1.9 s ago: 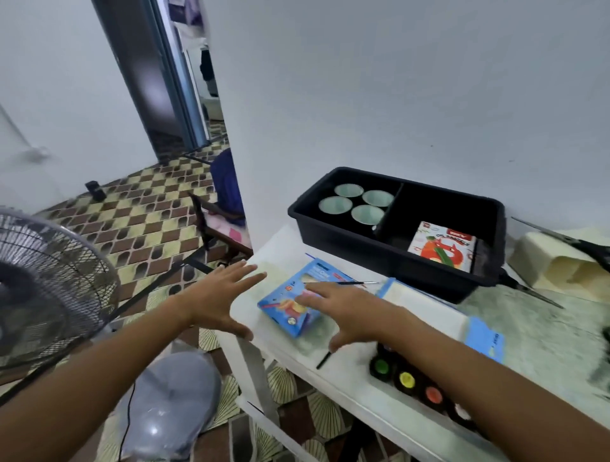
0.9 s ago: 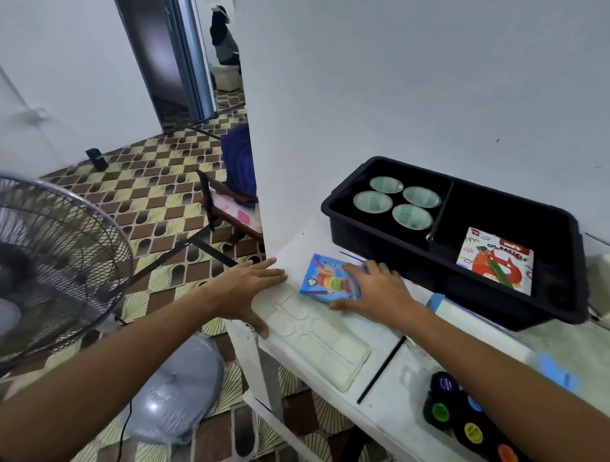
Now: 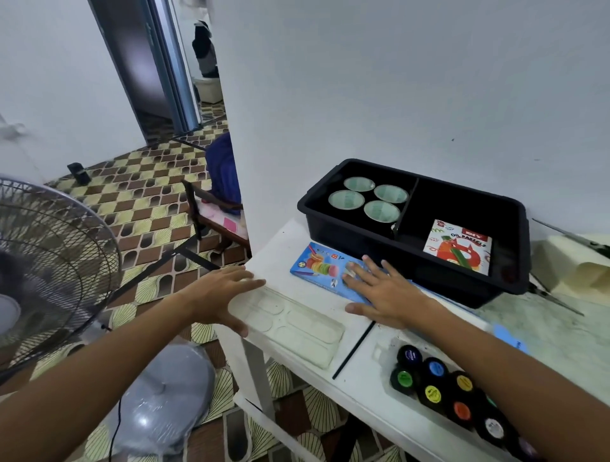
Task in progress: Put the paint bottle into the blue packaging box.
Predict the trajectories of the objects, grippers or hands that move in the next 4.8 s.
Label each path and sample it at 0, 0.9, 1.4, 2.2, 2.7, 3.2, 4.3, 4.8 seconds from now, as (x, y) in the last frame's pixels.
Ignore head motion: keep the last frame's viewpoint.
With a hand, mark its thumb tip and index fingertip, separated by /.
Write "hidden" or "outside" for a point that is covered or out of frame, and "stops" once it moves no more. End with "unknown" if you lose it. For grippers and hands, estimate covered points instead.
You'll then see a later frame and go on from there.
clear plastic paint box lid: (288, 324) (306, 292) (454, 311) (480, 394) (475, 400) stops
paint box with twelve paint bottles: (462, 398) (462, 398) (462, 398) (459, 397) (457, 397) (455, 397) (452, 387) (453, 387)
left hand: (249, 331)/(263, 277) (274, 305)/(278, 255) (402, 326)/(442, 273) (456, 421)/(471, 343) (465, 430)/(465, 358) (469, 432)/(464, 366) (454, 420)/(389, 349) (452, 421)/(395, 350)
right hand: (348, 306)/(343, 271) (340, 323)/(327, 287) (522, 306)/(470, 309) (520, 458)/(500, 371) (515, 461)/(501, 386) (511, 457)/(508, 395) outside/(586, 449) outside/(580, 443)

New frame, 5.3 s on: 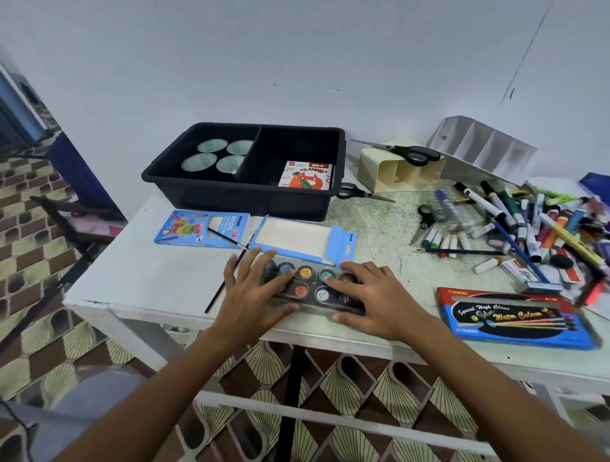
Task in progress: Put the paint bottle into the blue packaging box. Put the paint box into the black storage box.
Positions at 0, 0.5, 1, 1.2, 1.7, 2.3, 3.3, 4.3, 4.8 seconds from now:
paint box with twelve paint bottles: (313, 286) (310, 290) (306, 292) (307, 276) (303, 180) (298, 148) (308, 172) (315, 166) (314, 167)
left hand: (300, 302)/(288, 269) (304, 298)/(254, 267) (343, 303)/(269, 273) (347, 293)/(270, 255) (341, 207)/(285, 137) (297, 171)/(295, 138) (310, 202)/(318, 161) (313, 199)/(324, 170) (306, 193)/(315, 170)
right hand: (332, 313)/(324, 273) (315, 266)/(308, 252) (315, 279)/(304, 246) (317, 262)/(308, 234) (310, 171)/(302, 145) (312, 148)/(299, 138) (324, 164)/(322, 153) (316, 181)/(315, 168) (315, 186)/(316, 178)

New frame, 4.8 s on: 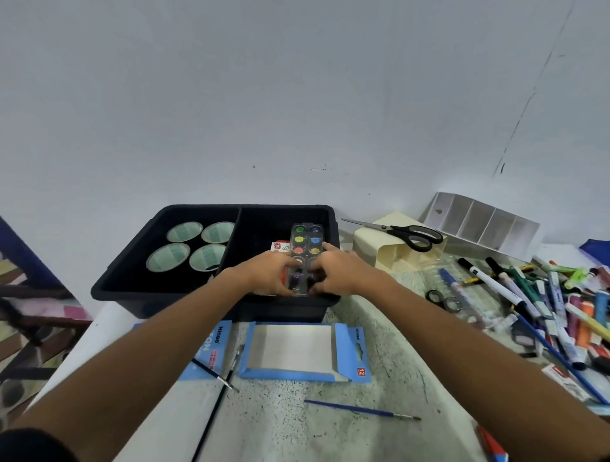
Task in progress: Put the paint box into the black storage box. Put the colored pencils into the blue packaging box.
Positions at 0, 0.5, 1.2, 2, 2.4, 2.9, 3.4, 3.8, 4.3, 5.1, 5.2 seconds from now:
open blue packaging box: (303, 351) (308, 351) (336, 350) (354, 343) stops
dark navy pencil: (501, 359) (501, 359) (501, 359) (513, 357) (510, 341) (502, 321) (521, 294) (484, 313) (520, 303) (569, 311) (564, 304)
blue pencil: hidden (558, 356) (558, 356) (542, 340) (523, 330) (568, 316) (516, 327) (491, 340) (514, 321) (559, 317) (555, 309)
left hand: (299, 293)/(306, 260) (310, 389)/(309, 337) (348, 384)/(338, 339) (507, 362)/(495, 345) (496, 345)/(491, 344) (494, 315)/(520, 306) (526, 296)/(536, 311) (494, 297)/(510, 312) (536, 290)/(551, 300) (591, 294)/(591, 301) (588, 289)/(586, 295)
right hand: (308, 284)/(308, 271) (336, 374)/(328, 326) (362, 372)/(351, 325) (567, 337)/(557, 333) (539, 344)/(542, 347) (568, 301)/(566, 312) (524, 313)/(509, 315) (493, 323)/(483, 329) outside outside outside

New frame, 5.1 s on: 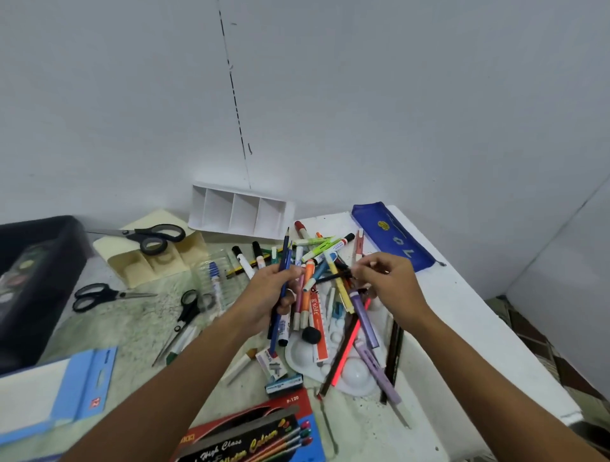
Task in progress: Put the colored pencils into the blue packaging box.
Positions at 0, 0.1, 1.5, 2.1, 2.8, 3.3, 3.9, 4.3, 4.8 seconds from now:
dark navy pencil: (278, 291) (277, 283) (312, 265) (298, 272) (301, 273) (300, 284) (299, 265) (298, 255) (260, 265)
blue pencil: (280, 295) (279, 288) (316, 275) (301, 276) (303, 273) (303, 281) (302, 267) (301, 255) (263, 267)
black pencil: (335, 276) (339, 271) (322, 239) (307, 244) (316, 240) (324, 245) (325, 248) (326, 230) (285, 252)
neon pink pencil: (351, 343) (351, 343) (346, 345) (354, 293) (323, 260) (325, 269) (326, 258) (321, 238) (283, 250)
left hand: (299, 269)/(303, 274) (298, 264)/(301, 269) (324, 245)/(335, 245) (309, 247)/(321, 248) (329, 249)/(329, 255) (333, 256)/(332, 255) (303, 231)/(313, 260) (272, 236)/(304, 253) (257, 267)/(267, 275)
right hand: (353, 268)/(354, 272) (358, 252)/(358, 258) (361, 306)/(367, 315) (362, 258)/(361, 266) (330, 220)/(329, 224) (316, 233)/(319, 238) (328, 223)/(329, 230) (326, 208)/(326, 213) (271, 219)/(263, 223)

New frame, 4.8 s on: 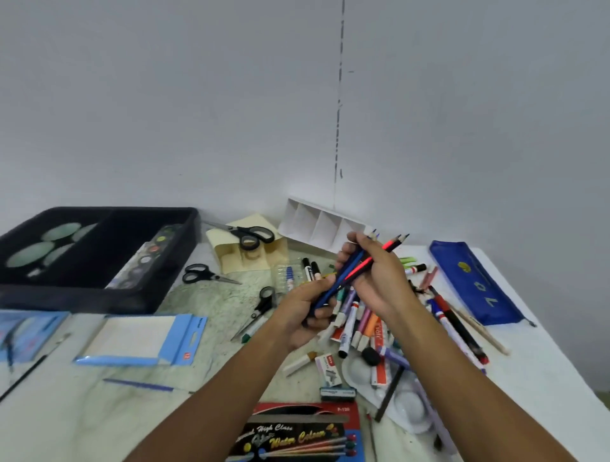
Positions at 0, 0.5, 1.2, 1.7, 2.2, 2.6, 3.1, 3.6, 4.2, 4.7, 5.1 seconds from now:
open blue packaging box: (140, 339) (140, 339) (140, 339) (140, 339) (132, 341) (150, 338) (159, 344) (164, 351) (171, 349) (168, 347) (173, 352)
dark navy pencil: (338, 276) (241, 262) (141, 301) (156, 338) (169, 332) (161, 314) (189, 320) (171, 329) (163, 334) (162, 331) (172, 332)
blue pencil: (341, 278) (244, 263) (146, 302) (160, 343) (173, 337) (162, 318) (190, 324) (174, 333) (166, 339) (165, 337) (173, 338)
black pencil: (362, 270) (256, 267) (155, 311) (163, 360) (180, 351) (162, 330) (194, 337) (176, 343) (172, 364) (173, 357) (178, 361)
neon pink pencil: (359, 268) (254, 264) (157, 304) (167, 350) (179, 345) (162, 325) (196, 333) (180, 339) (176, 348) stops
left hand: (335, 278)/(341, 287) (172, 268)/(209, 270) (94, 325)/(100, 339) (102, 349)/(92, 361) (87, 339)/(89, 323) (103, 341)/(99, 330) (93, 338)/(98, 329) (94, 340)/(99, 329) (127, 364)/(135, 323) (130, 363)/(143, 320) (130, 352)/(142, 335)
right hand: (355, 237)/(348, 240) (223, 232)/(213, 240) (108, 273)/(106, 282) (101, 345)/(125, 342) (143, 356)/(140, 364) (121, 334)/(119, 341) (162, 342)/(164, 349) (145, 346)/(150, 352) (172, 313)/(153, 325) (191, 317)/(181, 325) (167, 359)/(177, 335)

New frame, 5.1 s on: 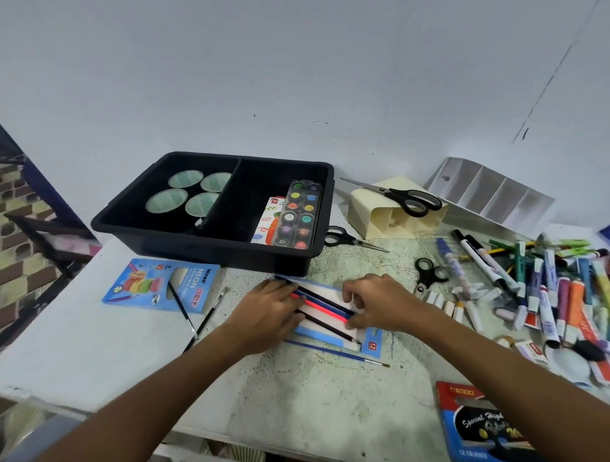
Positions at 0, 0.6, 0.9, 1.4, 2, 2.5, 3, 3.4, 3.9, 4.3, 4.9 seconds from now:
open blue packaging box: (326, 317) (332, 319) (333, 316) (329, 318) (332, 315) (321, 299) stops
dark navy pencil: (319, 296) (331, 295) (330, 288) (325, 286) (333, 288) (309, 285) (309, 285) (309, 285) (309, 285) (309, 285) hidden
blue pencil: (319, 302) (330, 298) (330, 290) (325, 290) (334, 292) (306, 288) (306, 288) (306, 288) (306, 288) (306, 288) hidden
black pencil: (325, 326) (330, 306) (329, 299) (325, 298) (333, 300) (301, 297) (301, 297) (301, 297) (301, 297) (301, 297) hidden
neon pink pencil: (322, 310) (330, 303) (329, 295) (326, 295) (338, 297) (302, 293) (302, 293) (302, 293) (302, 293) (302, 293) hidden
left hand: (301, 315)/(303, 298) (314, 299)/(311, 283) (309, 291)/(309, 285) (312, 317)/(312, 286) (329, 324)/(332, 296) (504, 324)/(519, 298) (533, 306)/(522, 272) (541, 290)/(531, 263) (516, 297)/(511, 261) outside outside
right hand: (341, 326)/(346, 302) (342, 321)/(346, 286) (346, 305)/(352, 287) (325, 298)/(331, 279) (343, 297)/(346, 269) (536, 313)/(522, 300) (553, 304)/(543, 281) (590, 282)/(580, 267) outside outside outside

